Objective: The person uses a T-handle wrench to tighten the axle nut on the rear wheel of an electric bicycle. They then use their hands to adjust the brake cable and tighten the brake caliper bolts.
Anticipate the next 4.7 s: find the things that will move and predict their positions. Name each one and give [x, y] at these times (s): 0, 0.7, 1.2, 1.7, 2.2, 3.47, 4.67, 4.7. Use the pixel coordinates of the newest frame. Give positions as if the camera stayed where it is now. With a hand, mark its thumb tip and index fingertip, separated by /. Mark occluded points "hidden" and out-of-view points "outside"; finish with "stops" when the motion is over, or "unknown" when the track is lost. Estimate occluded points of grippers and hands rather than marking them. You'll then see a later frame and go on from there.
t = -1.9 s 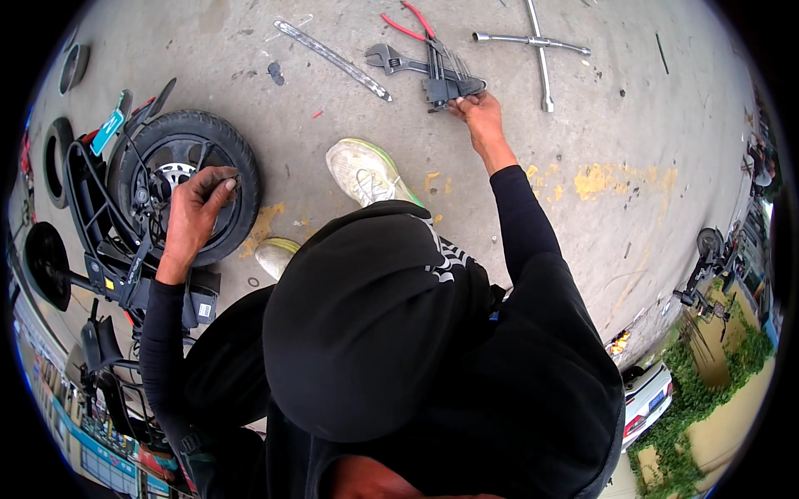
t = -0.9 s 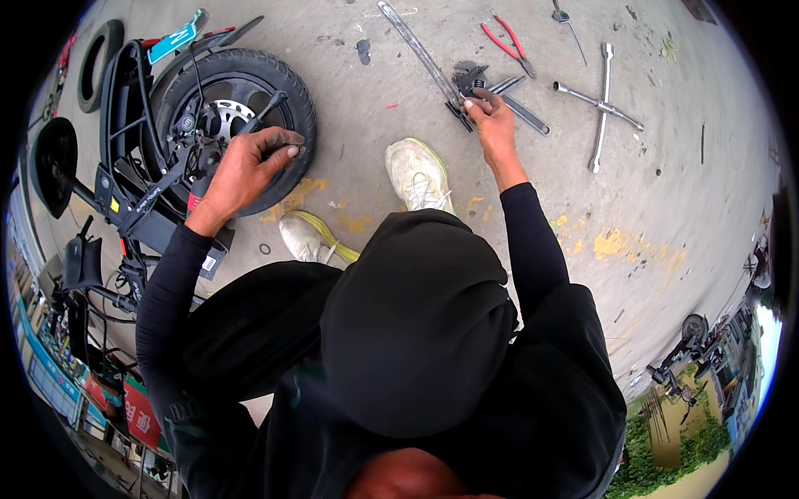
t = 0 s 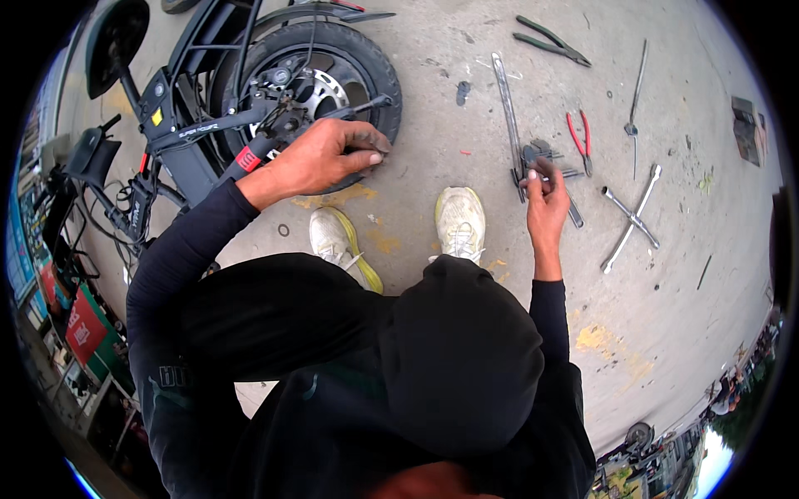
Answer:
left hand: [379, 157]/[384, 149] [252, 108]/[245, 88] [268, 92]/[277, 61] [271, 82]/[276, 62] [264, 88]/[280, 63] [269, 88]/[274, 62] [271, 83]/[279, 57] [271, 83]/[280, 56]
right hand: [527, 172]/[532, 159] [358, 99]/[359, 95] [328, 54]/[341, 58] [318, 84]/[324, 80] [321, 81]/[326, 78] [285, 86]/[288, 77] [293, 80]/[291, 80] [294, 80]/[291, 80]

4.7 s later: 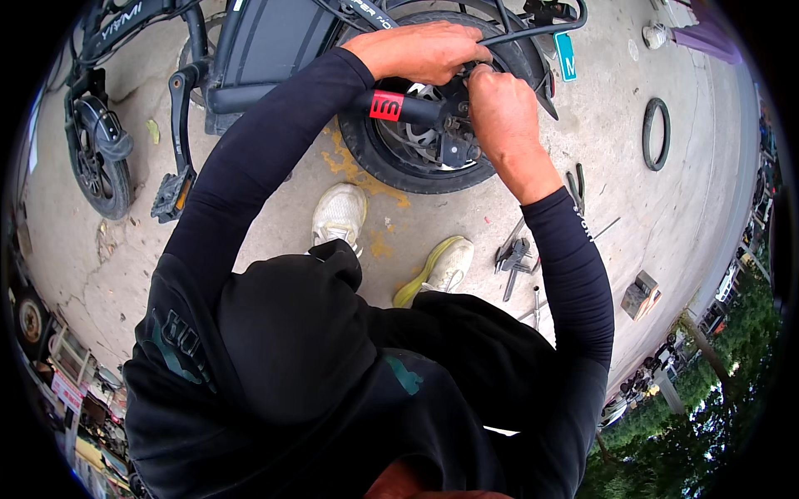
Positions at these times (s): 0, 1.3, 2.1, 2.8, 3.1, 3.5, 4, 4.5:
right hand: [482, 91]/[481, 89] [482, 81]/[497, 90] [466, 86]/[490, 98] [473, 89]/[482, 92] [474, 85]/[482, 87] [467, 77]/[484, 91] [537, 81]/[542, 81] [483, 97]/[473, 96]

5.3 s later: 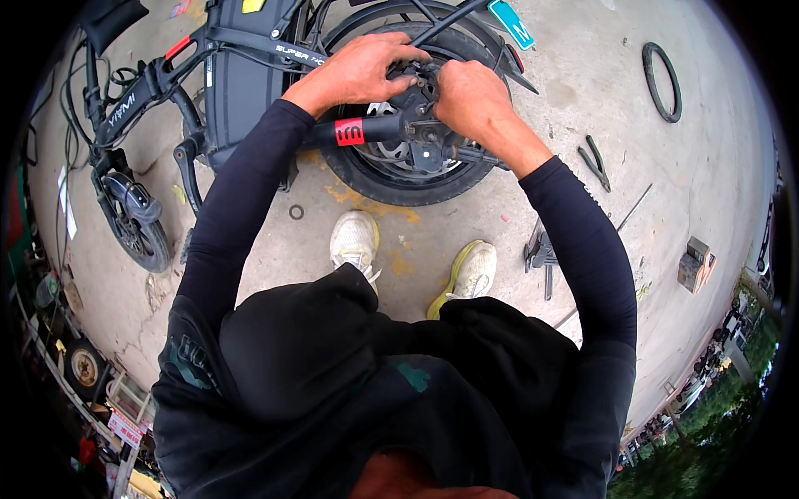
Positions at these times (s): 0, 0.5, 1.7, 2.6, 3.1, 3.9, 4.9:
e-bike rear wheel with disc brake: [412, 122] [412, 122] [422, 122] [431, 122] [402, 119] [412, 115] [420, 116]
left hand: [411, 78]/[428, 55] [415, 81]/[428, 55] [397, 59]/[367, 57] [403, 51]/[397, 14] [412, 54]/[399, 10] [416, 76]/[465, 74] [434, 83]/[469, 78]
right hand: [446, 102]/[450, 92] [485, 108]/[479, 103] [468, 133]/[444, 127] [496, 112]/[495, 112] [457, 170]/[458, 178] [477, 140]/[471, 147] [486, 125]/[491, 133]

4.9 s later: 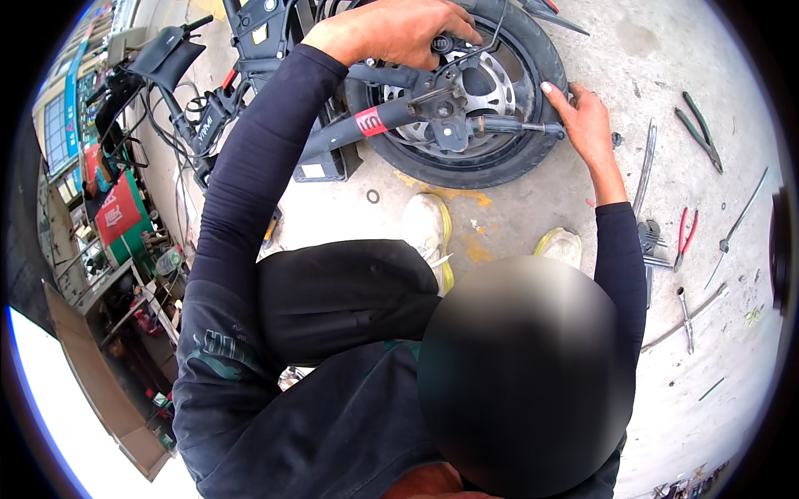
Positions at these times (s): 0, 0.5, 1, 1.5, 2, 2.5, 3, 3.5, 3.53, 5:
e-bike rear wheel with disc brake: [459, 90] [462, 91] [464, 90] [467, 90] [461, 94] [467, 97] [476, 98] [476, 98] [476, 98] [428, 109]
left hand: [434, 54]/[479, 35] [431, 59]/[480, 36] [434, 56]/[480, 29] [433, 56]/[481, 27] [432, 55]/[474, 28] [435, 57]/[478, 30] [431, 59]/[475, 31] [412, 44]/[461, 28] [411, 44]/[461, 28] [407, 29]/[396, 52]
right hand: [543, 87]/[563, 97] [547, 93]/[561, 100] [542, 127]/[553, 129] [538, 58]/[560, 54] [541, 82]/[559, 82] [555, 53]/[558, 56] [646, 127]/[585, 97] [553, 139]/[547, 140] [542, 142]/[540, 141] [467, 176]/[484, 171]

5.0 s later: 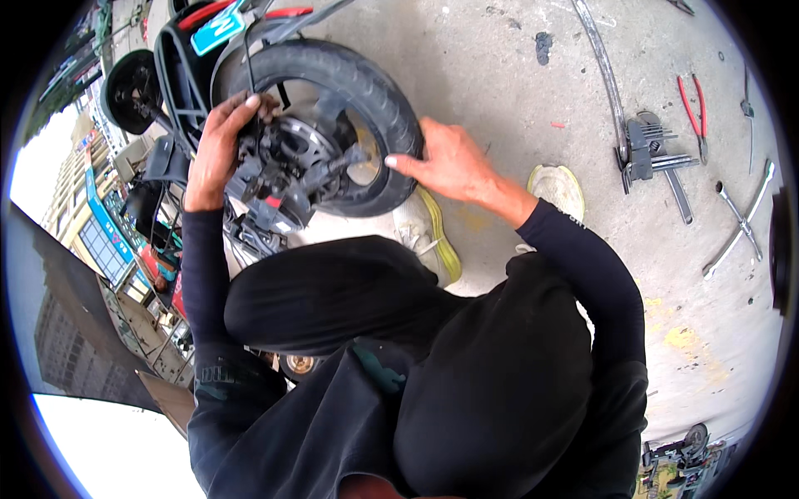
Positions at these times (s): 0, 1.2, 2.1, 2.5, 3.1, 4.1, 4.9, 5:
e-bike rear wheel with disc brake: [322, 135] [314, 186] [348, 57] [348, 57] [348, 57] [347, 50] [350, 90] [351, 92]
left hand: [255, 96]/[266, 114] [263, 162]/[279, 182] [245, 92]/[245, 77] [363, 250]/[360, 242] [404, 180]/[404, 166] [436, 17]/[409, 14] [432, 97]/[405, 89] [435, 98]/[407, 90]
right hand: [391, 169]/[418, 150] [349, 186]/[374, 165] [497, 107]/[494, 105] [506, 135]/[500, 129] [518, 131]/[514, 129] [425, 95]/[439, 94] [423, 131]/[437, 129] [426, 126]/[443, 126]

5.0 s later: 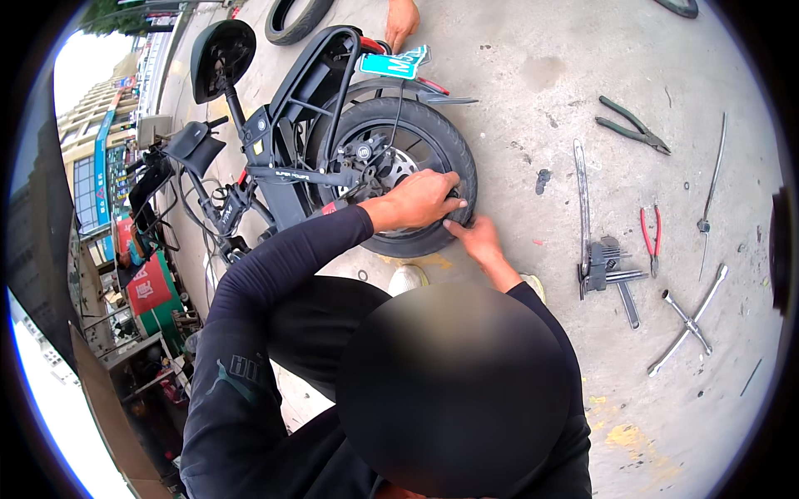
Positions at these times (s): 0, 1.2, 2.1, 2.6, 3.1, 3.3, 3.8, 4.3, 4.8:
e-bike rear wheel with disc brake: [399, 175] [417, 155] [387, 153] stops
small metal bolt: hidden hidden [426, 30] [421, 106] [280, 94] [262, 101] [289, 105] [322, 91] [357, 97]
left hand: [465, 201]/[447, 189] [388, 219]/[398, 192] [417, 65]/[417, 25] [377, 109]/[386, 74] [244, 101]/[233, 79] [257, 107]/[254, 88] [281, 121]/[289, 97] [315, 108]/[312, 85] [345, 110]/[347, 85]
right hand: [444, 222]/[455, 226] [471, 96]/[466, 93] [454, 14]/[433, 46] [446, 105]/[428, 76] [301, 107]/[317, 87] [256, 100]/[277, 58] [288, 107]/[295, 98] [316, 93]/[333, 87] [357, 94]/[363, 96]

